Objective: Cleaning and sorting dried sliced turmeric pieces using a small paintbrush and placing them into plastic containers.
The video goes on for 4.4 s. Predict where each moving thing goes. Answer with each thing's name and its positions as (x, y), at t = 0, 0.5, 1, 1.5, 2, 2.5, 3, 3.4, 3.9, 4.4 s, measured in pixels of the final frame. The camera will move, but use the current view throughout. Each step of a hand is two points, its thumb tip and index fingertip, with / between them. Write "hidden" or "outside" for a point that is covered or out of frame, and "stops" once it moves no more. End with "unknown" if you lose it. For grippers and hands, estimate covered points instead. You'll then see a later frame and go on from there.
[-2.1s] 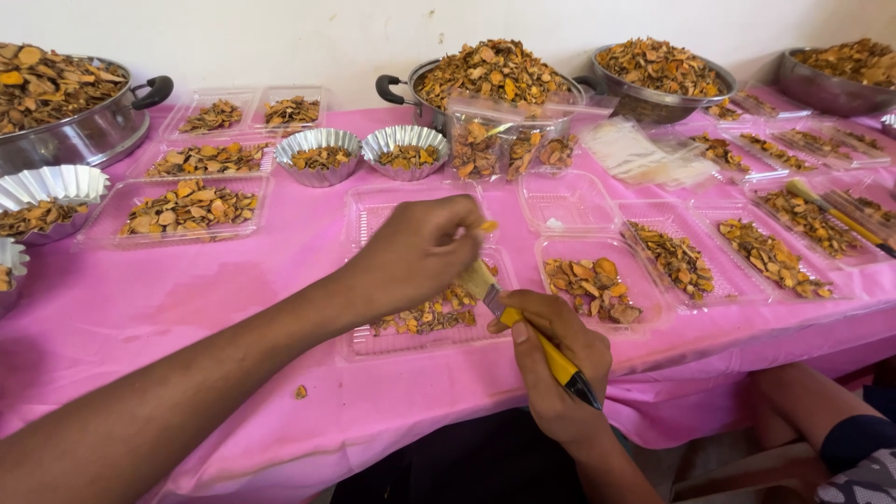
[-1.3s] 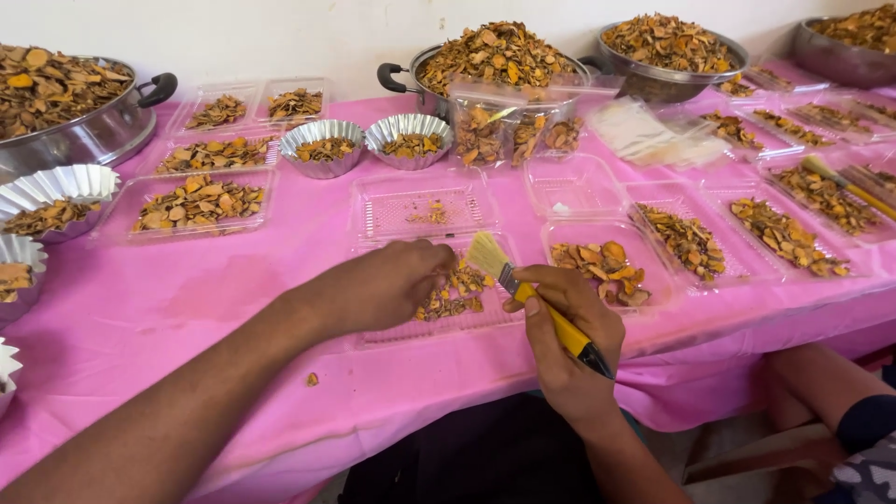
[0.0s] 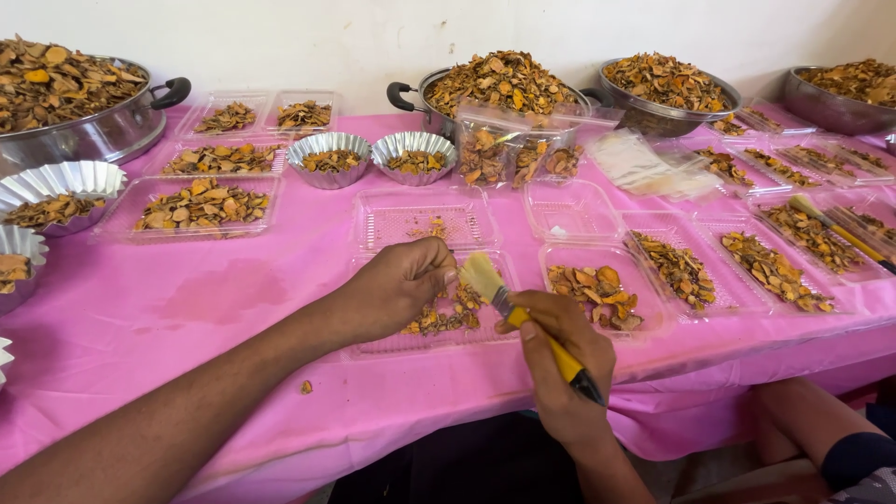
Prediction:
yellow-handled paintbrush: (533, 330) (548, 331) (541, 339) (524, 331) (528, 339) (538, 323) (532, 330) (527, 334) (538, 305) (536, 315)
dried turmeric slice: (461, 273) (466, 267) (464, 268) (461, 268) (632, 248) hidden hidden hidden hidden hidden
dried turmeric slice: hidden hidden hidden hidden hidden hidden hidden (458, 274) (484, 295) (497, 305)
left hand: (454, 270)/(450, 290) (456, 269)/(452, 286) (455, 260)/(442, 289) (463, 266)/(446, 290) (636, 250)/(582, 249) (428, 288)/(425, 296) (421, 287)/(418, 301) (457, 280)/(443, 292) (480, 294)/(466, 303) (489, 313)/(485, 324)
right hand: (528, 325)/(517, 298) (548, 334)/(540, 304) (543, 337)/(537, 307) (521, 326)/(510, 303) (521, 324)/(509, 300) (528, 316)/(520, 293) (525, 321)/(513, 296) (521, 330)/(514, 300) (510, 311)/(506, 297) (506, 312)/(503, 305)

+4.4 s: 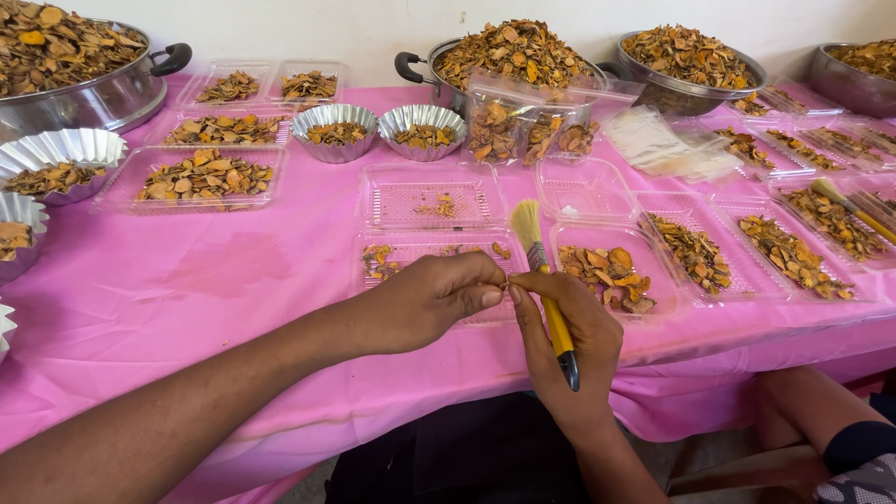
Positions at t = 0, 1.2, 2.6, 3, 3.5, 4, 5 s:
yellow-handled paintbrush: (547, 297) (536, 330) (564, 313) (555, 321) (558, 320) (556, 327) (555, 329)
dried turmeric slice: (507, 286) (469, 246) (475, 262) (471, 258) (512, 213) hidden hidden
left hand: (498, 294)/(494, 305) (467, 249)/(473, 266) (465, 267)/(461, 273) (452, 262)/(460, 272) (508, 220)/(499, 226) (672, 251)/(640, 238) (360, 254)/(380, 260)
right hand: (516, 293)/(513, 285) (530, 326)/(522, 300) (564, 317)/(561, 282) (558, 321)/(550, 288) (549, 313)/(538, 290) stops

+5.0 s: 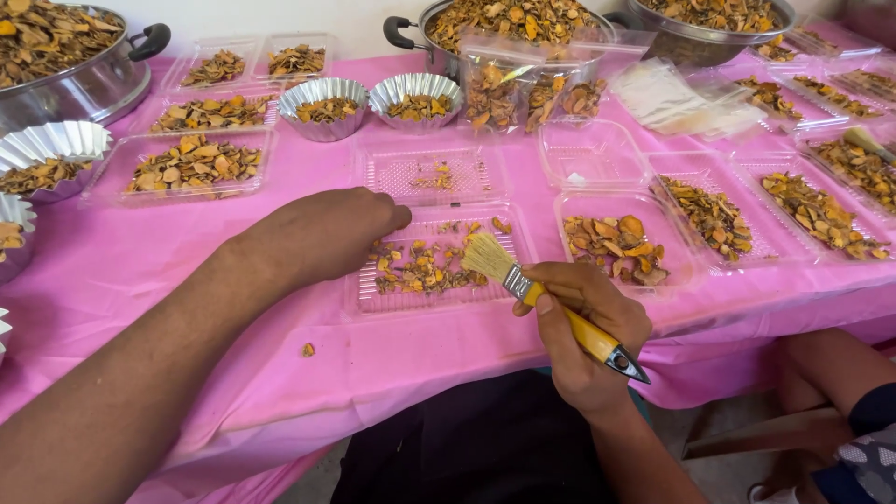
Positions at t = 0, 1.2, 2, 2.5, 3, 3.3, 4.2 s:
yellow-handled paintbrush: (554, 308) (557, 302) (529, 253) (532, 265) (538, 293) (530, 303) (524, 284)
dried turmeric slice: hidden (471, 221) (487, 249) (489, 250) (463, 206) (603, 172) hidden
left hand: (352, 237)/(373, 242) (465, 222)/(459, 228) (479, 237)/(476, 249) (481, 247)/(478, 262) (461, 202)/(459, 221) (598, 170)/(598, 181) (414, 281)/(427, 253)
right hand: (545, 292)/(530, 272) (559, 304)/(554, 271) (495, 263)/(499, 238) (508, 255)/(507, 234) (517, 283)/(510, 252) (505, 283)/(484, 263) (510, 268)/(492, 247)

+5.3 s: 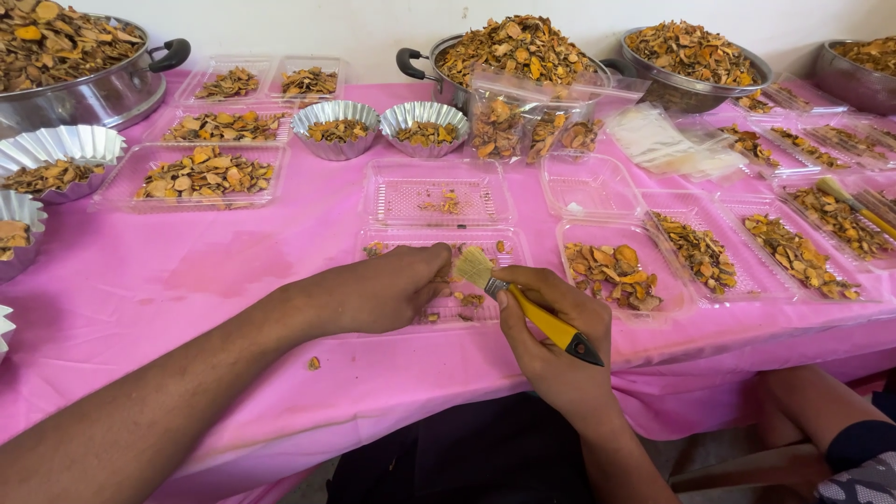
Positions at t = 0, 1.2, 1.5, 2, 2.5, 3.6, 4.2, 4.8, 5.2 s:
yellow-handled paintbrush: (529, 308) (535, 305) (537, 304) (540, 307) (520, 317) (537, 311) (532, 321) (552, 311) (541, 295)
dried turmeric slice: hidden hidden hidden (457, 243) (456, 232) (455, 243) (528, 192) hidden hidden
left hand: (448, 287)/(433, 293) (438, 294)/(435, 290) (441, 280)/(422, 283) (449, 235)/(435, 259) (446, 233)/(446, 246) (451, 245)/(450, 264) (516, 194)/(520, 216) (507, 204)/(507, 217) (422, 308)/(426, 279)
right hand: (502, 293)/(494, 277) (507, 292)/(502, 275) (508, 291)/(508, 266) (521, 295)/(520, 266) (504, 313)/(500, 277) (523, 294)/(513, 270) (509, 302)/(495, 283) (528, 290)/(520, 270) (522, 282)/(512, 261)

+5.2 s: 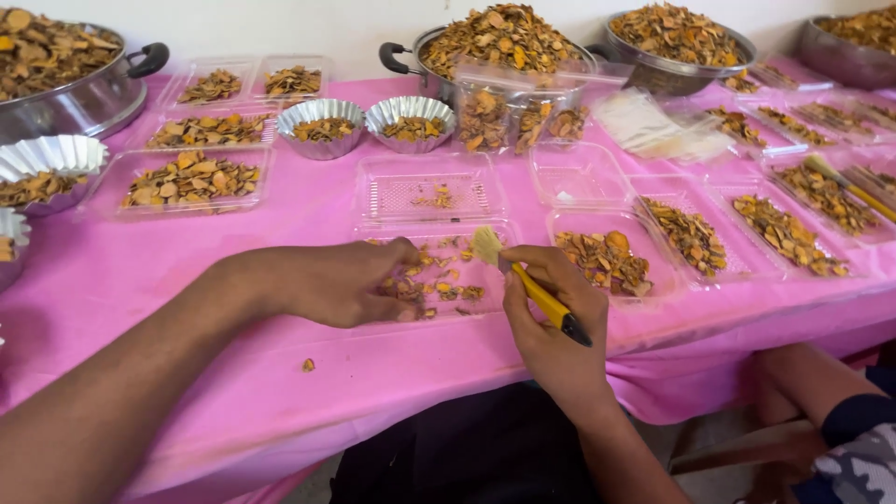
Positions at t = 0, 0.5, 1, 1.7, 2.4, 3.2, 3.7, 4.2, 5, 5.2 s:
yellow-handled paintbrush: (532, 287) (525, 284) (409, 262) (450, 270) (502, 303) (480, 293) (558, 274) (551, 269) (534, 281) (540, 279)
left hand: (414, 305)/(418, 276) (398, 252)/(412, 226) (365, 222)/(365, 198) (365, 225)/(361, 203) (366, 232)/(372, 210) (368, 244)/(376, 219) (455, 267)/(446, 238) (432, 282)/(446, 277) (419, 288)/(437, 278) (434, 251)/(437, 256)
right hand: (513, 275)/(501, 254) (508, 272)/(505, 252) (396, 268)/(382, 251) (434, 275)/(416, 271) (497, 309)/(462, 297) (472, 299)/(448, 278) (548, 278)/(530, 252) (540, 276)/(524, 244) (523, 288)/(519, 253) (530, 287)/(528, 249)

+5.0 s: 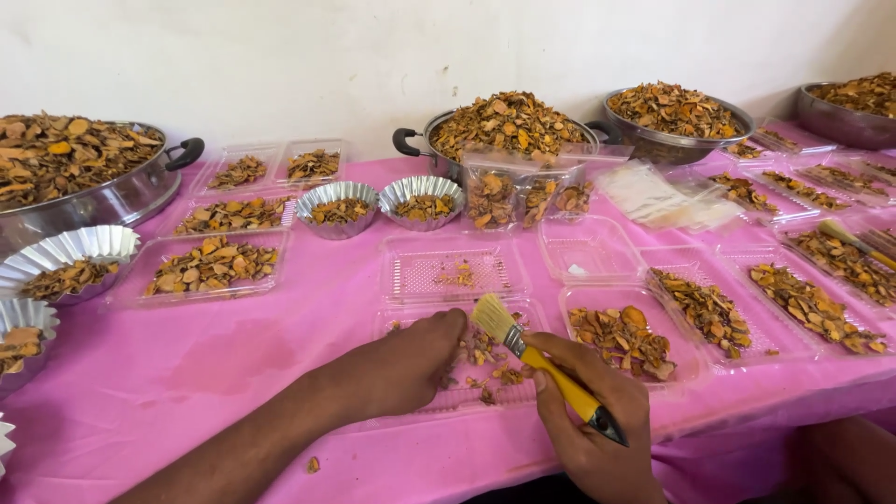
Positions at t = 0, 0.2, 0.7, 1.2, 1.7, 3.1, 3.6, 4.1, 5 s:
yellow-handled paintbrush: (549, 370) (556, 367) (547, 378) (550, 384) (554, 395) (572, 360) (594, 357) (554, 401) (545, 415)
dried turmeric slice: hidden hidden hidden hidden hidden hidden hidden (468, 313) (631, 294)
left hand: (431, 370)/(450, 359) (447, 330)/(449, 335) (456, 299)/(458, 320) (452, 304)/(458, 324) (462, 312)/(463, 331) (463, 359)/(455, 351) (473, 353)/(458, 343) (466, 324)/(465, 328) (641, 301)/(611, 311)
right hand: (538, 376)/(532, 339) (546, 376)/(541, 335) (540, 384)/(532, 346) (542, 401)/(529, 360) (547, 403)/(532, 367) (566, 344)/(552, 347) (595, 344)/(576, 343) (559, 402)/(542, 376) (543, 425)/(526, 390)

